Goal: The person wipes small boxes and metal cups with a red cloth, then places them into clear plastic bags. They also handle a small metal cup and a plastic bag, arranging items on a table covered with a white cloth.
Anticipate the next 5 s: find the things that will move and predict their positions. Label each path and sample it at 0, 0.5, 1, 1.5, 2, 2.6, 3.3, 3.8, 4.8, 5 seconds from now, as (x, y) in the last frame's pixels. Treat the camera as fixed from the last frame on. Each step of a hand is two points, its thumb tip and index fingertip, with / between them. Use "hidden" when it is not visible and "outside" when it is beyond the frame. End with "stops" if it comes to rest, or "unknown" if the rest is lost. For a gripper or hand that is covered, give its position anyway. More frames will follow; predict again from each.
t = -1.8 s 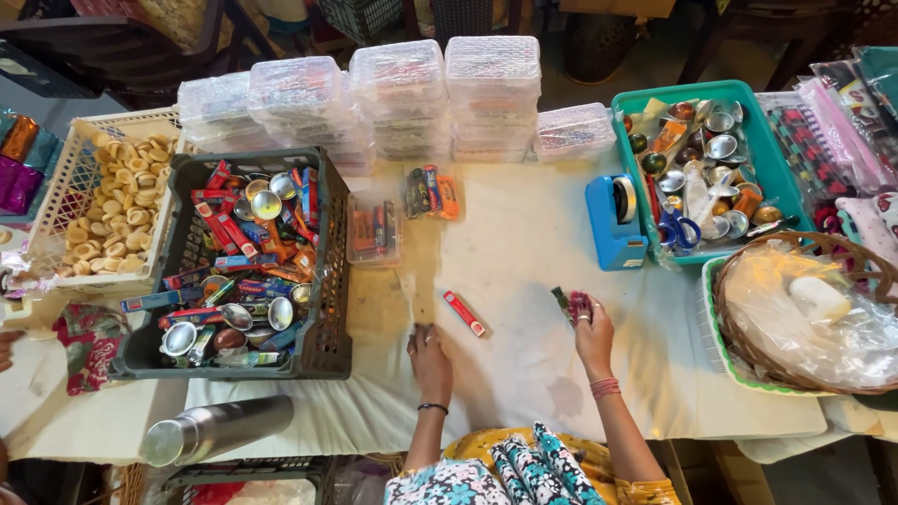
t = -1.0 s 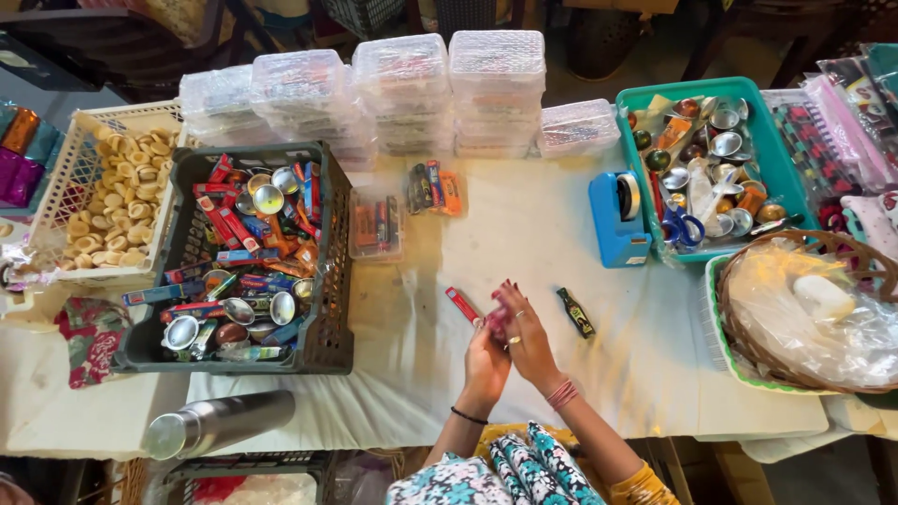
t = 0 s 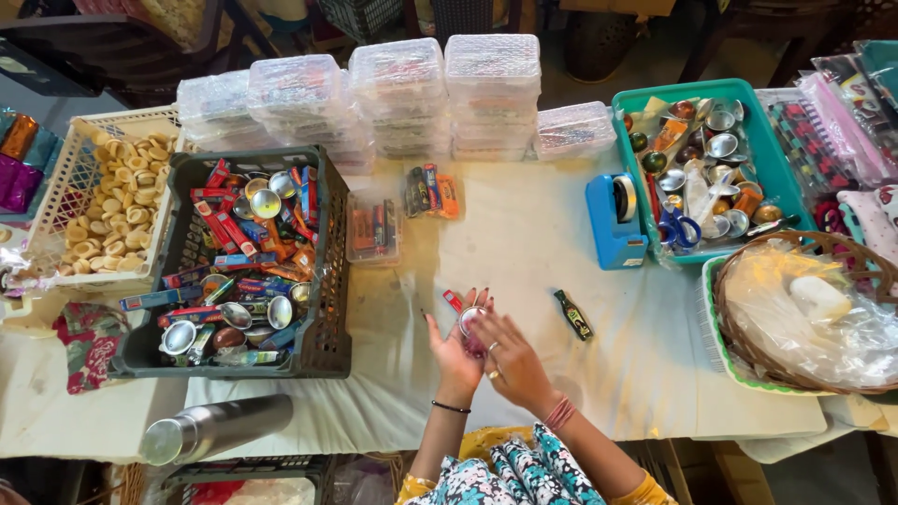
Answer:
red cloth: (478, 341) (477, 354) (493, 324) (495, 323) (482, 330) (519, 315) (481, 328) (480, 334) (540, 322) (531, 316)
small metal cup with yellow inside: (474, 323) (476, 318) (478, 313) (480, 307) (487, 310) (495, 313) (481, 307) hidden hidden hidden
left hand: (431, 313)/(481, 294) (441, 315)/(496, 299) (448, 308)/(503, 297) (433, 307)/(482, 289) (468, 310)/(485, 293) (496, 324)/(488, 309) (464, 311)/(488, 292) (464, 316)/(497, 307) (491, 325)/(466, 308) (475, 334)/(451, 306)
right hand: (491, 354)/(473, 321) (489, 352)/(469, 325) (502, 334)/(489, 305) (508, 334)/(496, 303) (499, 341)/(481, 313) (519, 317)/(516, 304) (491, 343)/(482, 318) (489, 344)/(481, 320) (547, 327)/(542, 316) (537, 315)/(532, 307)

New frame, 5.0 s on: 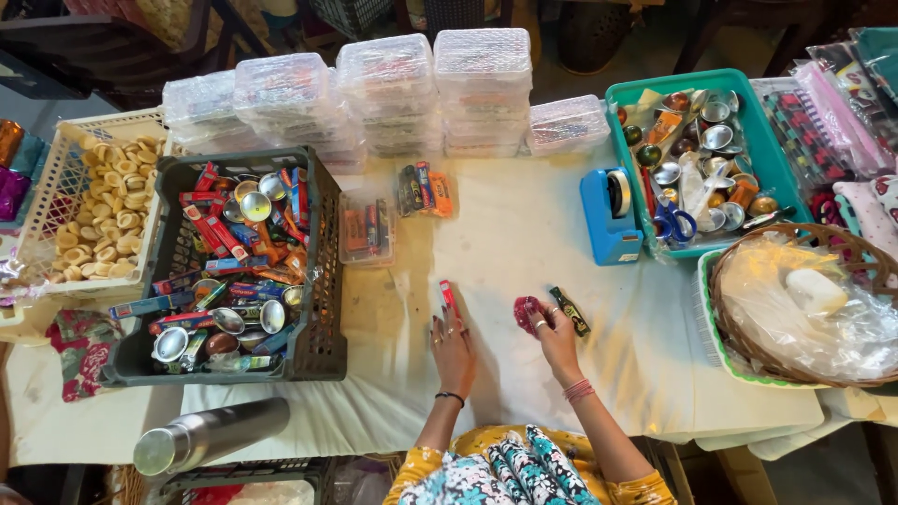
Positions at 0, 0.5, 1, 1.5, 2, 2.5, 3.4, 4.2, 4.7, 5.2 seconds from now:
red cloth: (529, 313) (526, 314) (536, 308) (517, 317) (547, 302) (551, 300) (532, 305) (526, 304) (522, 338) (532, 320)
small red and blue Colgate box: (449, 302) (484, 293) (526, 327) (520, 307) (532, 331) (530, 338) (518, 322) (523, 322) (528, 316) (524, 331)
left hand: (473, 332)/(448, 305) (484, 318)/(479, 305) (514, 346)/(508, 333) (499, 335)/(496, 329) (517, 354)/(509, 336) (505, 354)/(513, 350) (498, 327)/(513, 347) (527, 348)/(523, 356) (521, 340)/(531, 369) (517, 349)/(521, 372)
right hand: (534, 312)/(530, 304) (543, 309)/(520, 301) (547, 303)/(534, 303) (522, 316)/(513, 311) (554, 300)/(535, 301) (553, 302)/(536, 300) (537, 310)/(518, 309) stops

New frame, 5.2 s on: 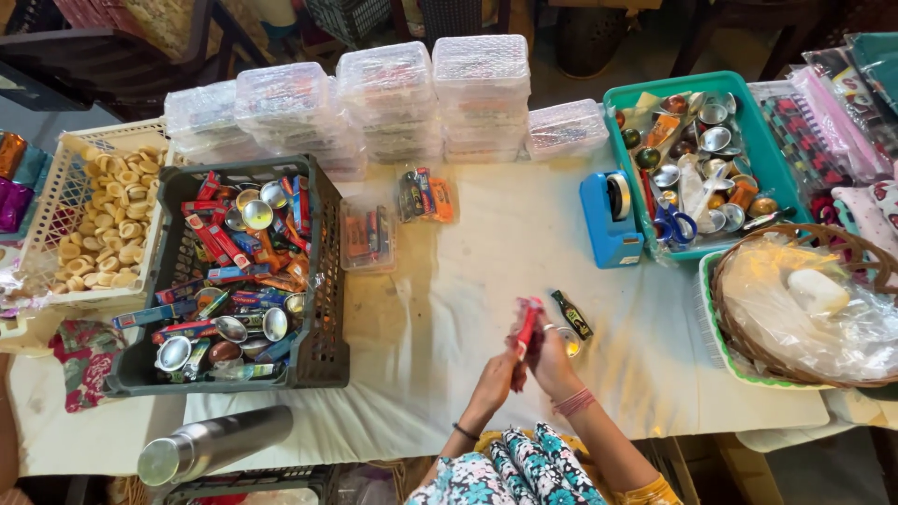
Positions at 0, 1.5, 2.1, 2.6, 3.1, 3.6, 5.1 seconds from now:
red cloth: (533, 323) (519, 316) (508, 330) (525, 296) (548, 301) (523, 306) (629, 327)
small red and blue Colgate box: (525, 334) (533, 298) (472, 328) (513, 322) (536, 337) (511, 329) (530, 313)
left hand: (519, 351)/(522, 375) (511, 327)/(514, 353) (467, 318)/(466, 323) (499, 333)/(510, 343) (534, 357)/(511, 322) (472, 317)/(500, 323) (357, 321)/(333, 303)
right hand: (542, 311)/(520, 311) (521, 319)/(511, 305) (508, 337)/(506, 331) (526, 321)/(525, 309) (551, 306)/(534, 297) (521, 327)/(512, 321) (602, 386)/(620, 366)

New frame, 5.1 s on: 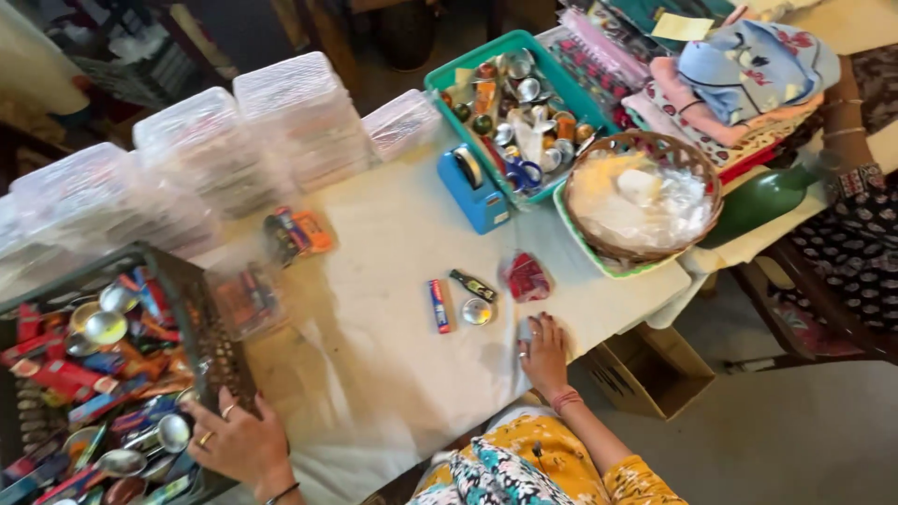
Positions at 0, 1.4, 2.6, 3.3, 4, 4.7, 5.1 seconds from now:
small red and blue Colgate box: (439, 306) (439, 306) (439, 306) (439, 306) (439, 308) (438, 310) (428, 290)
miniature dark green bottle: (473, 286) (473, 286) (473, 286) (439, 272) (406, 329) (397, 381) (395, 380)
small clear plastic bag: hidden (608, 240) (430, 359) (392, 366) (410, 365) (396, 363) (399, 376)
left hand: (263, 395)/(226, 389) (602, 254)/(605, 268) (401, 370)/(416, 359) (394, 355)/(401, 347) (413, 358)/(420, 347) (391, 358)/(398, 345) (406, 360)/(401, 350)
right hand: (524, 344)/(531, 320) (629, 229)/(624, 208) (450, 342)/(439, 339) (440, 287)/(442, 258) (408, 319)/(403, 298) (428, 308)/(441, 298) (437, 299)/(436, 284)

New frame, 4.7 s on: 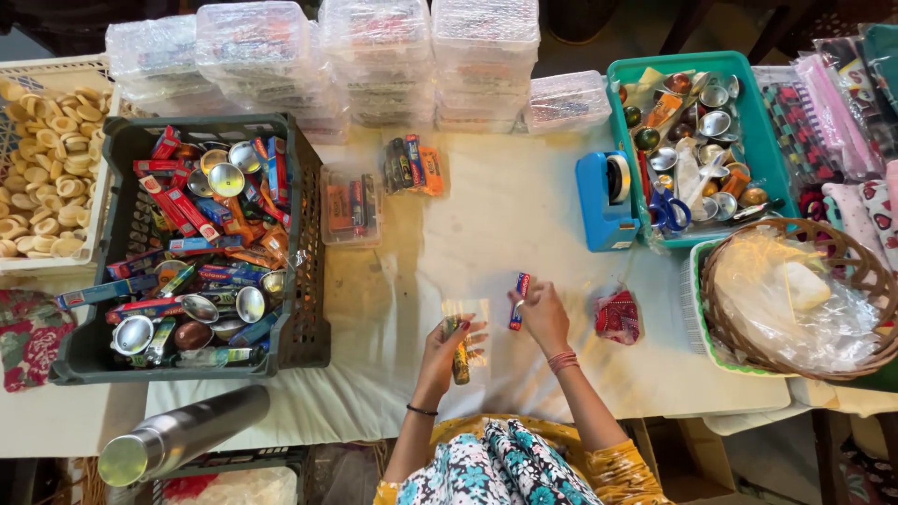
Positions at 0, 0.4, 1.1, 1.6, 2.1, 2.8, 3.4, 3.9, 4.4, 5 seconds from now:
small metal cup with yellow inside: (551, 327) (551, 327) (551, 327) (551, 327) (551, 327) (554, 331) (509, 336) (511, 358) (501, 352) (503, 334)
small red and blue Colgate box: (519, 300) (524, 279) (531, 313) (506, 313) (488, 373) (474, 358) (484, 363) (486, 360) (474, 340) (486, 315)
miniature dark green bottle: (459, 351) (457, 349) (456, 352) (465, 365) (471, 373) (457, 357) (467, 364) (472, 364) (461, 345) (473, 317)
small clear plastic bag: (466, 334) (464, 348) (465, 352) (475, 362) (483, 366) (473, 354) (492, 356) (494, 358) (484, 341) (496, 313)
left hand: (465, 327)/(474, 318) (476, 335)/(475, 324) (474, 339)/(474, 328) (475, 337)/(482, 326) (485, 345)/(493, 332) (472, 331)/(474, 315) (486, 342)/(490, 326) (480, 344)/(486, 329) (462, 335)/(470, 317) (470, 327)/(465, 311)
right hand: (514, 295)/(529, 291) (533, 293)/(538, 278) (546, 315)/(543, 303) (512, 307)/(515, 279) (496, 319)/(489, 322) (551, 332)/(553, 316) (516, 323)/(509, 324) (515, 351)/(519, 316) (514, 350)/(506, 335) (522, 328)/(519, 325)

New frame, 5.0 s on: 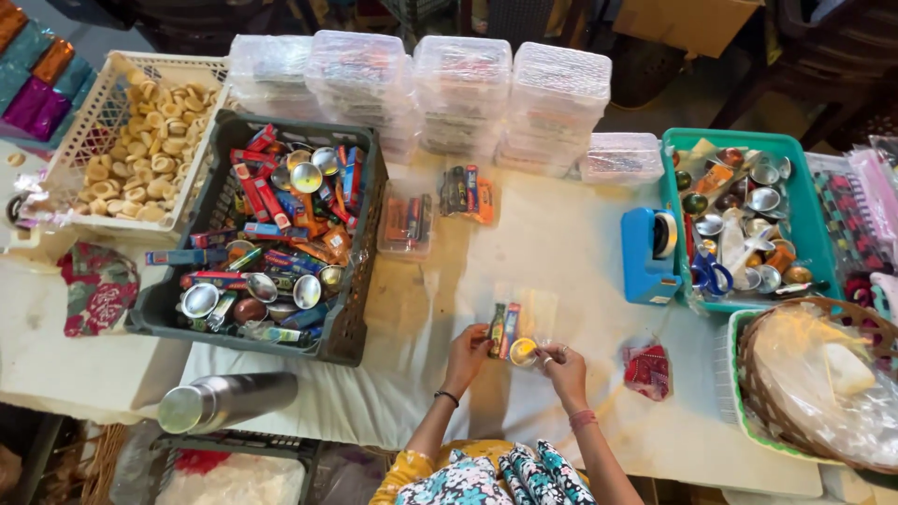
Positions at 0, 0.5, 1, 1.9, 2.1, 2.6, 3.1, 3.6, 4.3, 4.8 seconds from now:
small metal cup with yellow inside: (523, 352) (529, 319) stops
small red and blue Colgate box: (509, 331) (514, 297) stops
miniature dark green bottle: (497, 331) (501, 297) stops
small clear plastic bag: (521, 330) (524, 297) stops
clear plastic container lid: hidden hidden hidden hidden hidden outside (427, 338) (405, 311) stops
left hand: (490, 342)/(487, 327) (438, 407)/(435, 397) outside outside outside outside (421, 353)/(379, 351) (324, 485)/(336, 485) (397, 471)/(348, 454) (390, 469)/(345, 454)
right hand: (542, 352)/(539, 349) (557, 345)/(555, 344) (555, 354)/(553, 351) (569, 378)/(569, 372) (567, 377)/(567, 373) (558, 381)/(557, 377) (565, 378)/(562, 374) (545, 381)/(547, 378) (547, 377)/(550, 379) (536, 374)/(539, 373)

